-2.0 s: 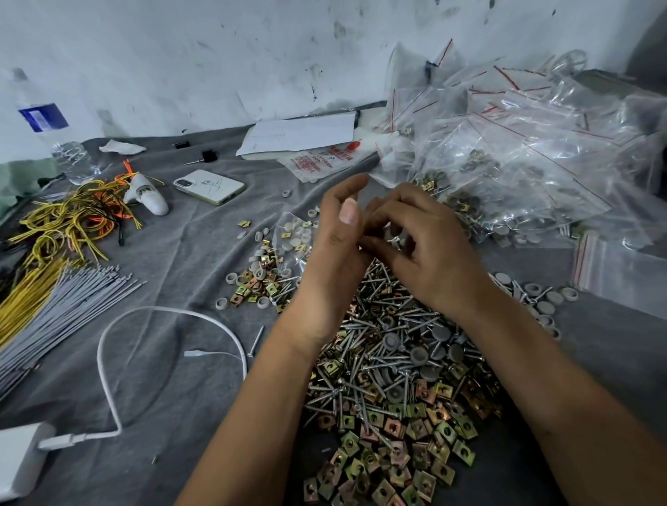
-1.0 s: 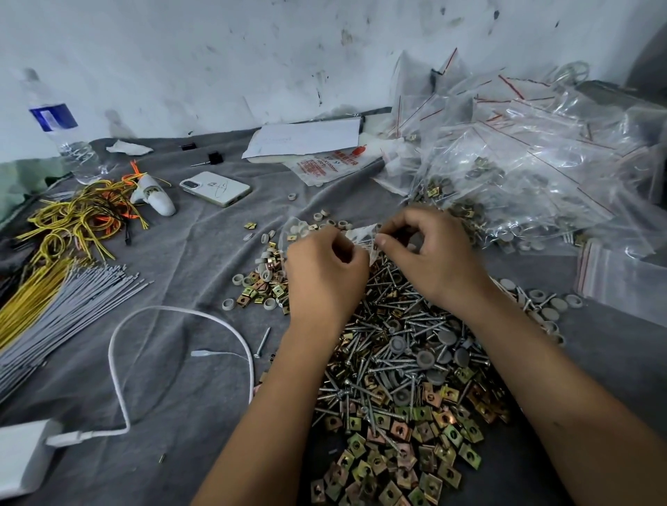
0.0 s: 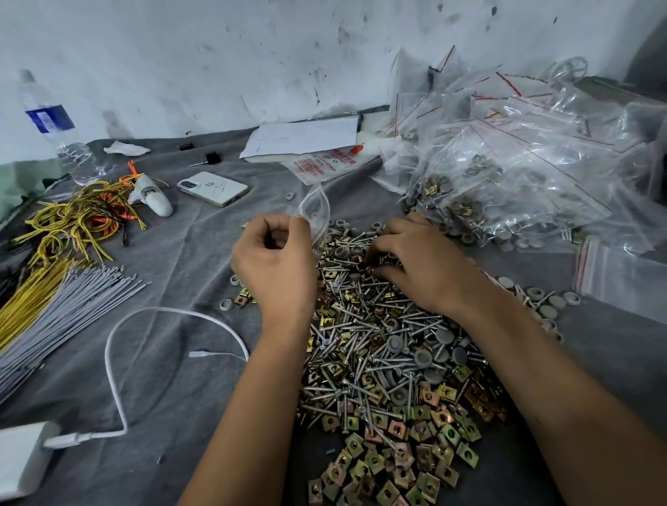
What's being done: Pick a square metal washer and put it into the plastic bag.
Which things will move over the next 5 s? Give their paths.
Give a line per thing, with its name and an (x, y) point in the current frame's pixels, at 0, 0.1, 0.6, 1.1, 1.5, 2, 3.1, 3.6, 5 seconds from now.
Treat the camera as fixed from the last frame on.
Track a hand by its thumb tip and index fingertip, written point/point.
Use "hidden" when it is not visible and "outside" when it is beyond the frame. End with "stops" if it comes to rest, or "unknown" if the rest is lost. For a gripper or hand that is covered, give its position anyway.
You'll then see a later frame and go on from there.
clear zip bag with hardware: (314, 215) (315, 216) (311, 216) (283, 210) (237, 205) (235, 202) (332, 238) (295, 229) (183, 236)
left hand: (296, 225)/(302, 233) (297, 226)/(302, 232) (293, 226)/(297, 232) (267, 222)/(272, 229) (224, 215)/(224, 225) (222, 218)/(227, 225) (363, 276)/(367, 270) (287, 222)/(296, 216) (160, 239)/(166, 246)
right hand: (370, 269)/(364, 249) (368, 272)/(370, 253) (369, 263)/(371, 257) (328, 304)/(308, 288) (308, 305)/(298, 299) (304, 299)/(307, 302) (372, 268)/(376, 259) (368, 266)/(372, 254) (323, 306)/(316, 303)

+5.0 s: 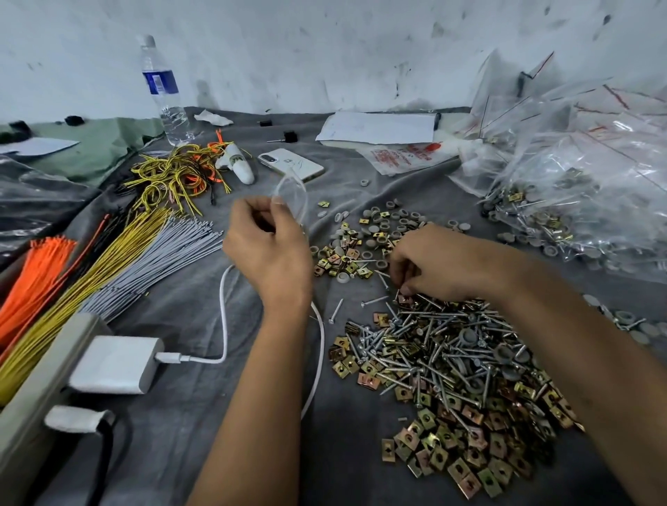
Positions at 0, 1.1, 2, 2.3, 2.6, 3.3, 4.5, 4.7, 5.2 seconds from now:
clear zip bag with hardware: (291, 200) (348, 261) (278, 204) (297, 213) (335, 248) (345, 243) (321, 229) (345, 237) (368, 234)
left hand: (271, 199)/(276, 206) (338, 250)/(342, 254) (257, 202)/(260, 212) (275, 207)/(277, 220) (327, 225)/(324, 239) (331, 223)/(331, 239) (306, 219)/(310, 228) (327, 223)/(322, 234) (350, 225)/(350, 233)
right hand: (397, 289)/(391, 285) (352, 238)/(353, 223) (317, 271)/(334, 264) (322, 269)/(338, 268) (345, 251)/(350, 247) (361, 212)/(365, 211) (382, 223)/(380, 231) (371, 211)/(371, 201) (369, 214)/(375, 226)

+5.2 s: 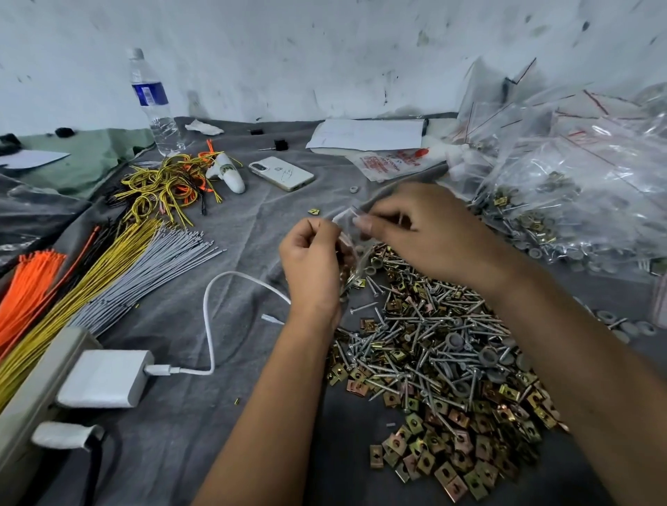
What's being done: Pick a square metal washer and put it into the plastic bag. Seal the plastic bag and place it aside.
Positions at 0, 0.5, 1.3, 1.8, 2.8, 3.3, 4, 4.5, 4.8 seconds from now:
clear zip bag with hardware: (354, 242) (381, 263) (398, 257) (447, 237) (450, 265) (452, 253) (455, 232) (445, 256) (445, 256)
left hand: (337, 233)/(336, 241) (323, 233)/(329, 242) (326, 198)/(341, 206) (408, 221)/(432, 243) (441, 225)/(435, 231) (427, 220)/(420, 221) (419, 195)/(423, 197) (435, 211)/(437, 220) (435, 217)/(435, 224)
right hand: (354, 222)/(361, 234) (389, 206)/(401, 226) (393, 209)/(407, 206) (476, 188)/(476, 184) (454, 225)/(458, 215) (490, 201)/(488, 204) (511, 181)/(503, 191) (452, 218)/(451, 218) (458, 218)/(454, 223)

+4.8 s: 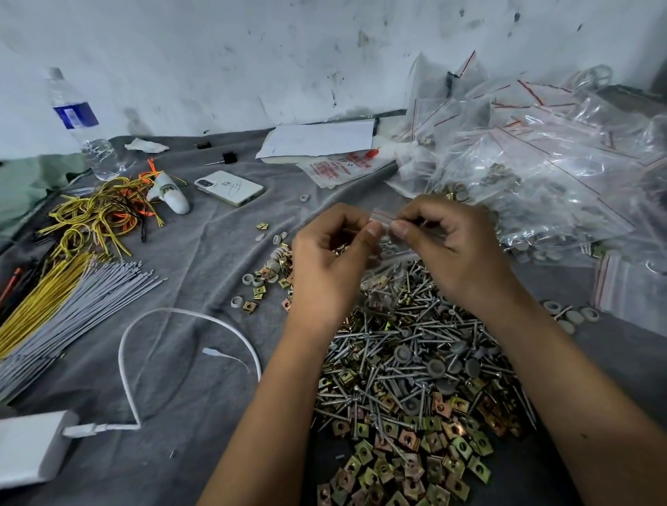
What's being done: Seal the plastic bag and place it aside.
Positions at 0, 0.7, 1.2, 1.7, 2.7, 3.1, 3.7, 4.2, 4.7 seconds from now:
clear zip bag with hardware: (386, 266) (390, 272) (391, 267) (385, 263) (372, 269) (372, 265) (398, 240) (561, 159) (526, 214)
left hand: (370, 227)/(372, 234) (376, 233)/(379, 243) (366, 223)/(368, 234) (373, 228)/(373, 237) (375, 237)/(376, 234) (360, 233)/(368, 231) (365, 202)/(387, 213) (576, 156)/(547, 139) (600, 194)/(555, 175)
right hand: (393, 225)/(391, 230) (390, 231)/(390, 233) (391, 232)/(393, 232) (392, 237)/(395, 240) (401, 244)/(399, 241) (405, 243)/(405, 238) (449, 191)/(444, 202) (589, 129)/(602, 135) (617, 315)/(657, 302)

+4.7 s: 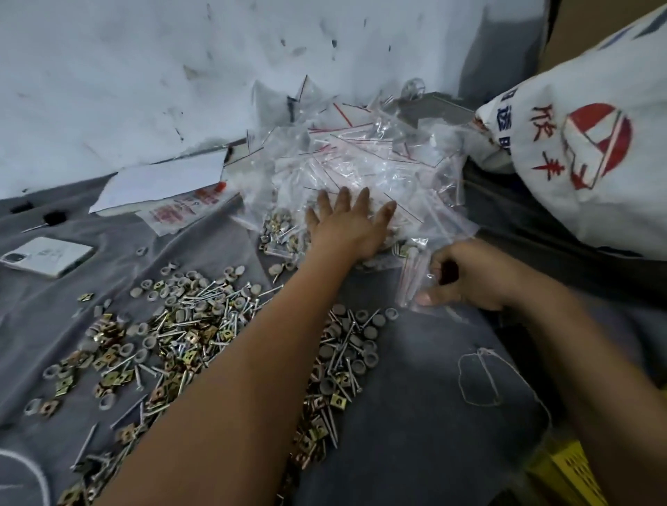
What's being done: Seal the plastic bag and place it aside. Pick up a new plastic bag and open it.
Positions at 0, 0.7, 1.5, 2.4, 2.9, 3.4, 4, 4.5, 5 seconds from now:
clear zip bag with hardware: (349, 227) (330, 234) stops
clear zip bag with red strip: (432, 280) (508, 140) (158, 292) (169, 322) (145, 305) (137, 291) (69, 310) (165, 343) (172, 337)
left hand: (389, 203)/(363, 189) (433, 282)/(449, 281) (109, 299)/(93, 310) (149, 315)/(155, 324) (149, 318)/(140, 352) (136, 326)/(133, 352) (22, 337)/(21, 330) (124, 335)/(130, 339) (142, 336)/(145, 346)
right hand: (415, 307)/(441, 287) (513, 140)/(502, 140) (207, 288)/(199, 299) (158, 320)/(177, 340) (167, 317)/(163, 317) (171, 300)/(192, 297) (159, 347)/(183, 318) (194, 317)/(193, 317) (193, 325)/(181, 317)

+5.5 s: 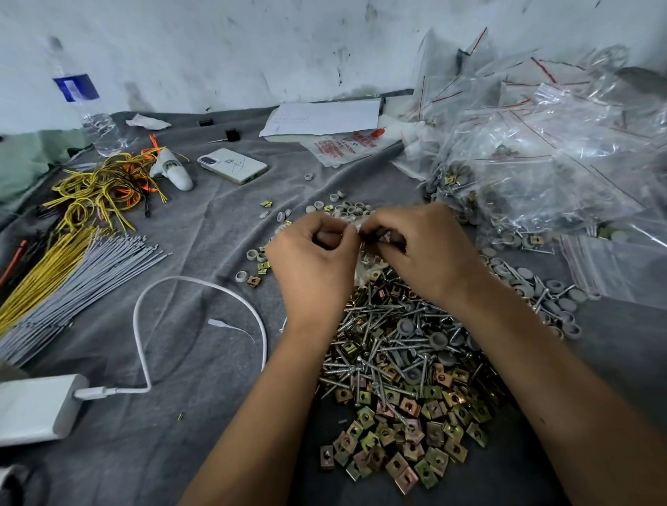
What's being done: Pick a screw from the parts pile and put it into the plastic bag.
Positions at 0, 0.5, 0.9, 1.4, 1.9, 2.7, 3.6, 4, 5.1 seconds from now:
clear zip bag with red strip: (364, 256) (351, 240) (352, 251) (363, 265) (362, 256) (362, 256) (361, 253) (345, 241) (359, 249)
left hand: (351, 230)/(356, 231) (323, 231)/(331, 237) (323, 239)/(331, 245) (350, 234)/(351, 242) (342, 235)/(346, 241) (342, 234)/(348, 242) (344, 234)/(348, 239) (316, 236)/(325, 243) (338, 231)/(340, 241)
right hand: (372, 247)/(359, 229) (388, 230)/(394, 224) (390, 279)/(391, 267) (368, 247)/(360, 238) (401, 217)/(403, 214) (403, 257)/(412, 258) (374, 251)/(368, 240) (405, 243)/(401, 233) (374, 250)/(372, 240)

